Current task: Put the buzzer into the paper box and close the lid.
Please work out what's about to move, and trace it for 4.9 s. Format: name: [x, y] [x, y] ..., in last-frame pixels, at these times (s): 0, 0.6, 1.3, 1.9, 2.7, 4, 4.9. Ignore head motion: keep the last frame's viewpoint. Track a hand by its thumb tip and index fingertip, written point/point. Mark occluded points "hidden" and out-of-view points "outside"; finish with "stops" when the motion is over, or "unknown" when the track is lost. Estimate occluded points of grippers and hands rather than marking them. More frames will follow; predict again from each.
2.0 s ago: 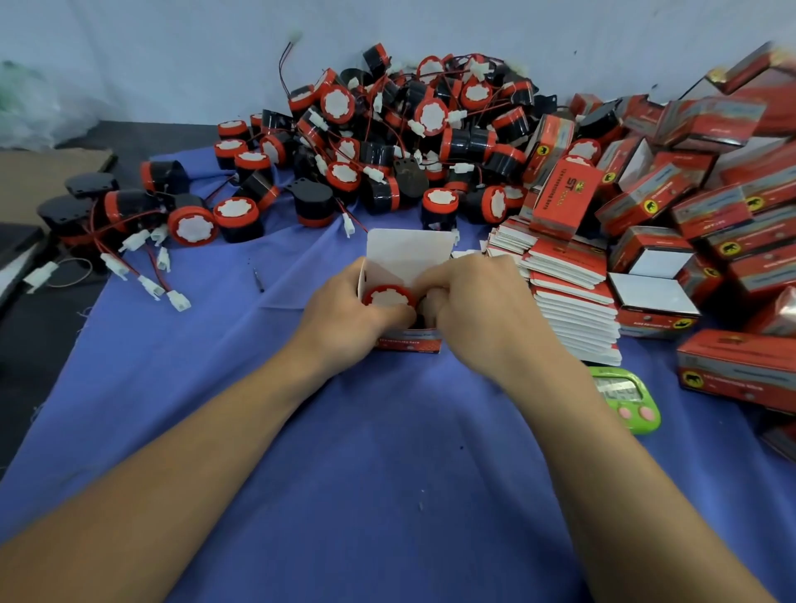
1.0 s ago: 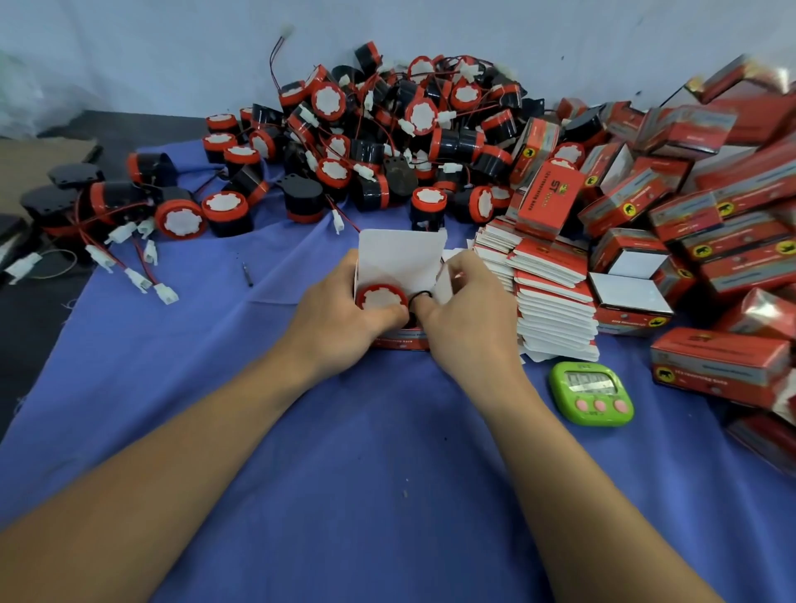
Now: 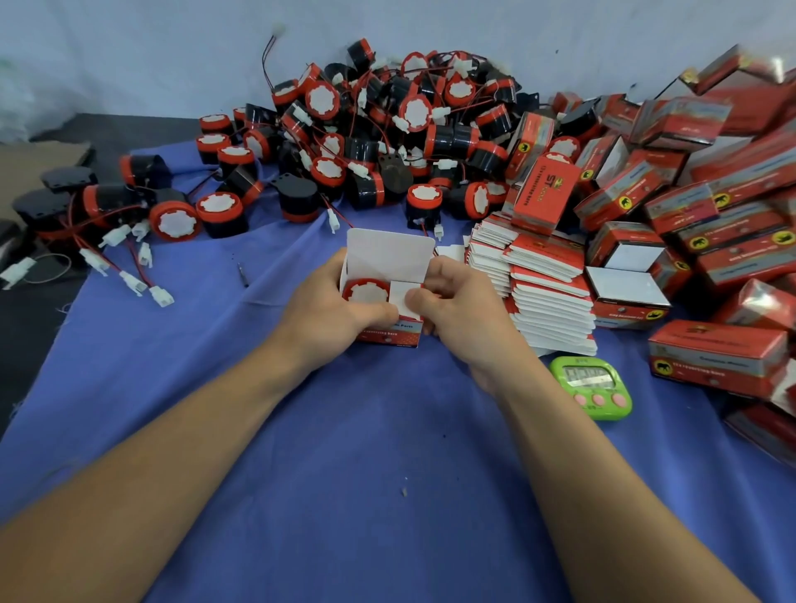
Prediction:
red paper box: [386, 306] [387, 303] [387, 302] [388, 314] [393, 315] [396, 318] [398, 321]
left hand: [398, 314]/[387, 269] [395, 308]/[376, 263] [343, 290]/[401, 269] [374, 304]/[398, 284] [386, 327]/[400, 285] [386, 273]/[402, 281] [391, 313]/[402, 285]
right hand: [412, 298]/[396, 277] [421, 281]/[404, 292] [407, 307]/[405, 267] [415, 314]/[394, 291] [420, 321]/[408, 290] [413, 329]/[408, 286] [430, 316]/[414, 284]

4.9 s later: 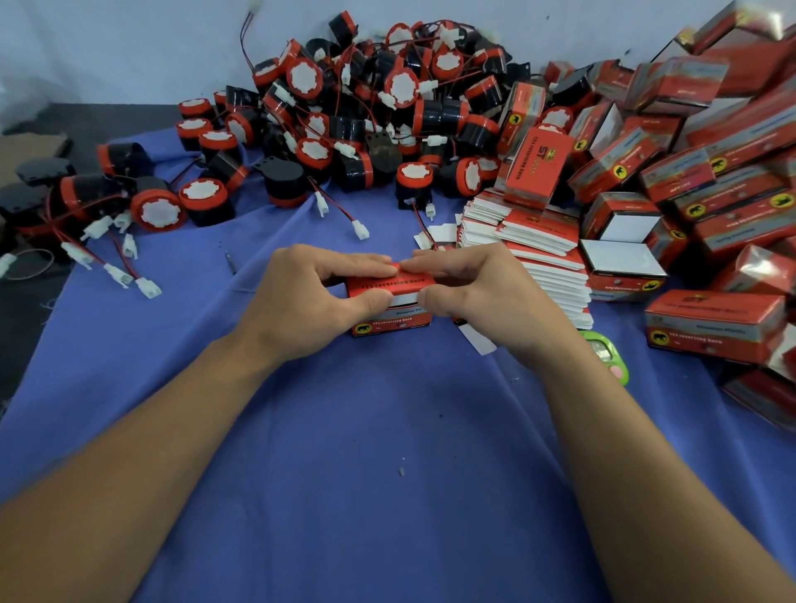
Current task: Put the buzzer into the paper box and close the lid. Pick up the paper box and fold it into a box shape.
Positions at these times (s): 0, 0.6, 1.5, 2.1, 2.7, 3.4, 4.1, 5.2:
red paper box: [391, 302] [395, 302] [398, 296] [405, 301] [410, 301] [408, 289] outside [710, 41]
red paper box: [540, 226] [540, 226] [540, 226] [540, 226] [540, 226] [540, 226] hidden [412, 224]
left hand: [383, 294]/[393, 265] [384, 318]/[412, 261] [386, 312]/[412, 264] [397, 322]/[413, 269] [401, 312]/[426, 277] [390, 301]/[404, 277] [370, 258]/[355, 196] [360, 249]/[376, 236]
right hand: [423, 296]/[405, 264] [429, 272]/[406, 261] [428, 272]/[409, 261] [427, 276]/[410, 261] [444, 276]/[410, 264] [428, 282]/[410, 262] [588, 146]/[573, 154] [514, 225]/[504, 215]

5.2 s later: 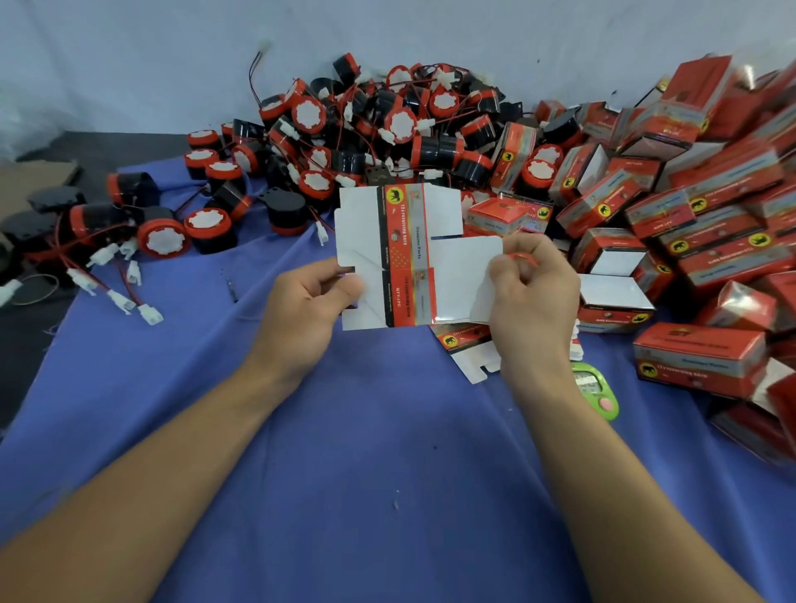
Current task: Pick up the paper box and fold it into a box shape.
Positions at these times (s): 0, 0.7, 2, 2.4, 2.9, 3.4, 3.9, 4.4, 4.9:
red paper box: [408, 256] [367, 256] [409, 279] [405, 286] [392, 291] [374, 305] [403, 295] [382, 311] [379, 328]
left hand: [358, 281]/[374, 268] [342, 288]/[364, 279] [401, 315]/[387, 252] [403, 292]/[386, 267] [391, 284]/[385, 267] [366, 293]/[373, 277] [348, 271]/[390, 252] [365, 300]/[379, 277] [353, 308]/[378, 301]
right hand: [506, 260]/[496, 251] [361, 321]/[395, 238] [453, 280]/[445, 258] [439, 272]/[438, 272] [428, 273]/[422, 276] [413, 278]/[406, 287] [433, 282]/[430, 308] [406, 293]/[382, 276] [388, 305]/[384, 300]

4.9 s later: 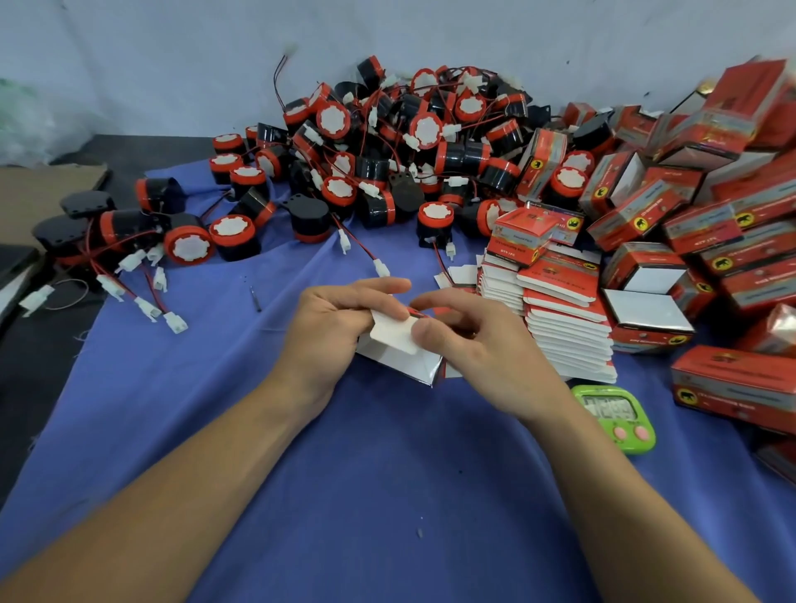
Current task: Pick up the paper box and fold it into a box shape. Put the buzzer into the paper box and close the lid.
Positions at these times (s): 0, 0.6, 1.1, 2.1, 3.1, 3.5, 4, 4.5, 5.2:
red paper box: [403, 343] [414, 340] [412, 342] [409, 347] [419, 340] [406, 319] [387, 299] [386, 301] [409, 312]
red and black buzzer: [434, 220] [434, 220] [434, 220] [434, 220] [434, 220] [434, 220] [434, 220] [426, 214] [478, 134]
left hand: [377, 322]/[405, 319] [412, 315]/[418, 292] [418, 316]/[418, 294] [432, 318]/[417, 315] [387, 314]/[418, 306] [363, 273]/[393, 256] [395, 344]/[381, 295] [385, 351]/[385, 290] [401, 369]/[407, 312]
right hand: [415, 323]/[410, 316] [423, 331]/[405, 313] [440, 302]/[411, 320] [436, 299]/[438, 342] [450, 289]/[452, 339] [436, 292]/[430, 276] [458, 310]/[430, 302] [417, 219]/[435, 204] [489, 189]/[471, 70]

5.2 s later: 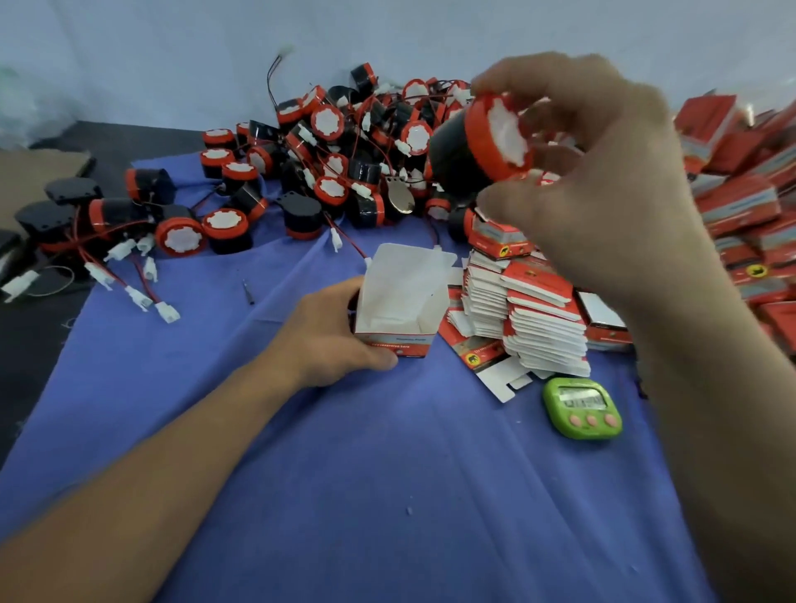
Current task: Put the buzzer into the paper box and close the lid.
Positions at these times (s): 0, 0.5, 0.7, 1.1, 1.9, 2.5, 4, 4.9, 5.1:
red paper box: [402, 308] [394, 322] [400, 319] [405, 324] [407, 331] [408, 327] [407, 330] [400, 318] [404, 316]
red and black buzzer: [480, 145] [385, 322] [390, 322] [390, 323] [397, 327] [397, 327] [398, 329] [395, 318] [396, 317]
left hand: [393, 362]/[400, 308] [401, 376]/[404, 322] [402, 374]/[404, 320] [411, 334]/[414, 315] [409, 343]/[411, 311] [409, 338]/[409, 312] [409, 341]/[413, 312] [417, 330]/[406, 300] [409, 331]/[402, 299]
right hand: [487, 194]/[475, 90] [416, 326]/[377, 314] [417, 341]/[393, 312] [431, 338]/[402, 339] [433, 307]/[432, 320] [472, 279]/[471, 297] [455, 294]/[446, 311] [422, 300]/[434, 314] [435, 309]/[426, 317]

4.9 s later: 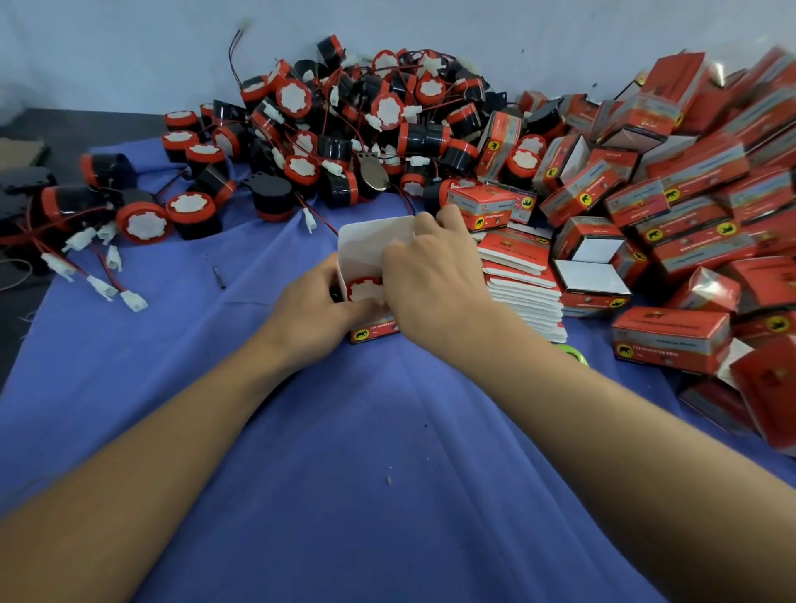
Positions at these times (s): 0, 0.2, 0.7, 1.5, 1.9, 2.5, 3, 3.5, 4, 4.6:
red paper box: [373, 293] [378, 291] [374, 291] [388, 298] [386, 305] [395, 310] [384, 311] [372, 336] [387, 320] [400, 319]
red and black buzzer: [366, 292] [369, 292] [367, 292] [370, 298] [369, 302] [385, 308] [379, 313] hidden hidden hidden
left hand: [391, 304]/[380, 276] [383, 306]/[376, 274] [381, 307]/[375, 274] [384, 308]/[386, 277] [364, 289]/[376, 264] [379, 286]/[399, 268] [376, 303]/[391, 270] [350, 314]/[385, 306] [368, 339]/[397, 283] [384, 359]/[399, 281]
right hand: [395, 274]/[406, 286] [410, 283]/[401, 292] [413, 276]/[408, 291] [437, 265]/[418, 242] [408, 285]/[405, 279] [424, 276]/[424, 294] [412, 282]/[410, 294] [432, 328]/[389, 314] [398, 349]/[393, 292] [409, 334]/[395, 288]

